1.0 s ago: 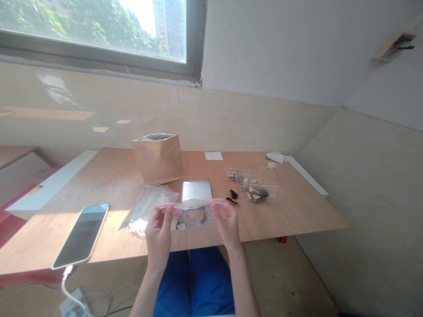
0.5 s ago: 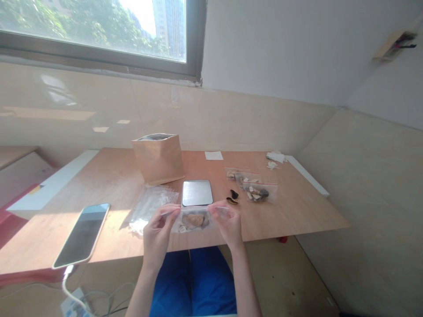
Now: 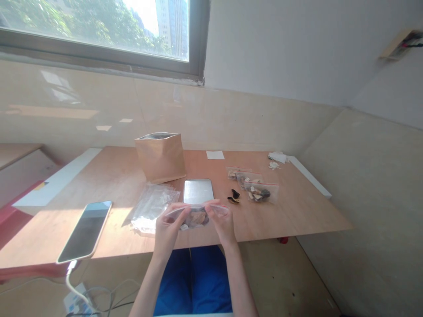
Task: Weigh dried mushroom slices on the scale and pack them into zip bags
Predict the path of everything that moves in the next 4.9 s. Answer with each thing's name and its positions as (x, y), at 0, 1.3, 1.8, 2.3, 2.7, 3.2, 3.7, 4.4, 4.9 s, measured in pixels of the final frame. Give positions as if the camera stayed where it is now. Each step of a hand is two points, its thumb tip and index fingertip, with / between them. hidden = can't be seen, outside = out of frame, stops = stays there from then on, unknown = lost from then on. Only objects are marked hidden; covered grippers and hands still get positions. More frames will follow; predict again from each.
filled clear zip bag with white packet: (196, 217) (194, 214) (200, 217) (258, 206) (266, 204) stops
brown kraft paper pouch: (161, 158) (161, 158) (161, 158) (161, 158) (161, 158) (165, 158) (163, 168) (170, 183) (170, 185)
few dark dried mushroom slices: (235, 195) (235, 195) (235, 195) (235, 195) (235, 195) (239, 196) (197, 184) (200, 181) (200, 181)
left hand: (188, 209)/(189, 208) (191, 207)/(190, 208) (184, 198)/(192, 202) (182, 198)/(193, 208) (169, 188)/(178, 192) (151, 135)/(149, 132) (149, 164)/(149, 158) (157, 202)/(161, 191) (160, 203)/(163, 194)
right hand: (205, 206)/(203, 208) (195, 203)/(196, 208) (224, 197)/(209, 206) (280, 189)/(267, 198) (234, 201)/(236, 190) (232, 198)/(228, 200) (192, 190)/(192, 188) (163, 194)/(158, 187) unknown

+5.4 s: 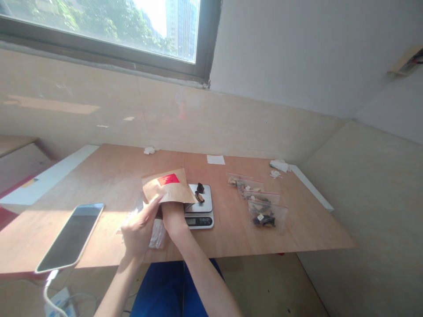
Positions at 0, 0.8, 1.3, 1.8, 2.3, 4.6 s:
left hand: (155, 208)/(159, 198) (155, 199)/(156, 189) (154, 199)/(155, 189) (155, 198)/(155, 190) (154, 199)/(154, 190) (150, 209)/(155, 200)

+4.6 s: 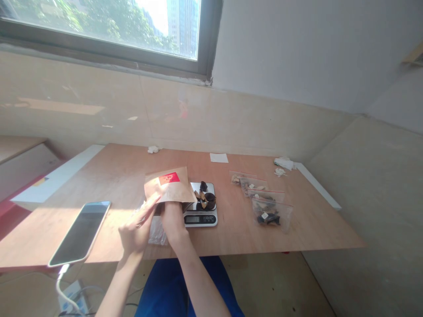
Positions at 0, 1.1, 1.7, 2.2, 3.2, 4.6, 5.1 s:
brown kraft paper pouch: (169, 187) (164, 158) (164, 158) (164, 158) (164, 158) (168, 180) (169, 184)
small dark mushroom piece: hidden hidden hidden hidden (210, 189) (233, 192) (233, 192)
left hand: (155, 207)/(159, 198) (149, 181)/(136, 173) (158, 217)/(160, 214) (171, 219)/(169, 220) (154, 145)/(142, 136) (154, 196)/(153, 196) (152, 203)/(151, 201)
right hand: (158, 198)/(152, 190) (212, 186)/(212, 183) (230, 207)/(226, 206) (230, 208)/(225, 208) (205, 188)/(208, 184) (160, 197)/(160, 194) unknown

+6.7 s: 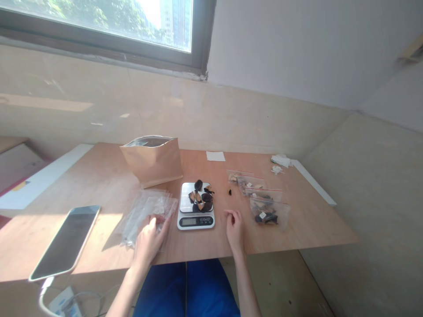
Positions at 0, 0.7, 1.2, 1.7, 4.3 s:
brown kraft paper pouch: (155, 161) (155, 161) (155, 161) (155, 161) (165, 189)
clear zip bag with red seal: (152, 214) (151, 215) (169, 223) (142, 214) (144, 236)
curved dried mushroom slice: (209, 190) (209, 190) (209, 190) (208, 190) (228, 198)
left hand: (168, 220)/(163, 222) (164, 222)/(161, 229) (157, 227)/(157, 234) (150, 218)/(145, 229) (148, 213)/(149, 208)
right hand: (231, 215)/(224, 213) (224, 215)/(217, 213) (187, 221)/(183, 229) (211, 189)/(210, 185) (151, 195)/(152, 187)

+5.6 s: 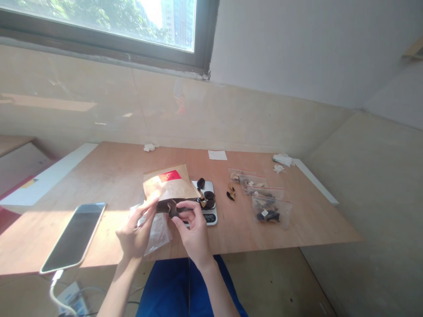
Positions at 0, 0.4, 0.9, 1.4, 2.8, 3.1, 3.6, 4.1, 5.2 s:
brown kraft paper pouch: (169, 186) (168, 183) (162, 158) stops
clear zip bag with red seal: (155, 232) (155, 232) (155, 232) (155, 232) (178, 220) (187, 220) (175, 202) (180, 198) (186, 202)
handful of dried mushroom slices: (207, 200) (207, 200) (207, 200) (207, 200) (207, 200) (207, 200) (207, 200) (203, 201) (218, 185)
long dark mushroom slice: (176, 210) (204, 201) (208, 186) stops
left hand: (155, 207)/(154, 202) (152, 192)/(150, 187) (138, 144)/(126, 137) (166, 213)/(165, 217) (179, 226)/(181, 232) (182, 222)/(181, 231) (164, 194)/(162, 204) (171, 192)/(169, 203) (176, 195)/(177, 201)
right hand: (176, 218)/(179, 206) (206, 205)/(209, 199) (214, 185)/(213, 181) (233, 210)/(228, 211) (185, 218)/(179, 224) (194, 214)/(192, 222) (201, 208)/(205, 194) (199, 207)/(202, 199) (215, 183)/(213, 185)

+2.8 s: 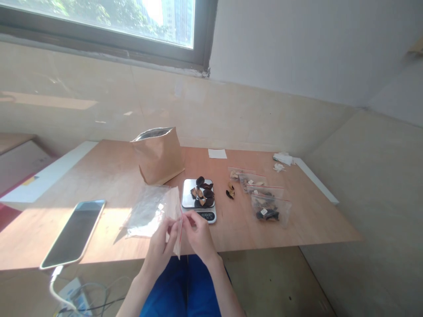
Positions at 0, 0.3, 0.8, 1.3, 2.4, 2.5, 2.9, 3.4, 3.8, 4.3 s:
clear zip bag with red seal: (173, 217) (182, 217) (170, 199) (176, 196) (182, 199) (182, 199) (181, 201) (168, 190) (169, 193) (164, 197)
handful of dried mushroom slices: (203, 198) (203, 198) (203, 198) (200, 198) (216, 183) (211, 181) (187, 184) (165, 194) (165, 196) (164, 201)
left hand: (176, 224)/(178, 230) (179, 220)/(178, 228) (162, 191)/(160, 202) (168, 190)/(166, 200) (174, 193)/(175, 199) (176, 194)/(176, 200) (176, 191)/(178, 194) (156, 189)/(159, 192) (158, 192)/(157, 200) (155, 197)/(160, 199)
right hand: (182, 216)/(177, 222) (192, 212)/(189, 220) (199, 206)/(203, 192) (197, 205)/(200, 197) (213, 181)/(211, 183) (209, 178)/(207, 181) (183, 182)/(183, 181) (179, 228)/(173, 221) (188, 224)/(179, 221) (198, 188)/(195, 181)

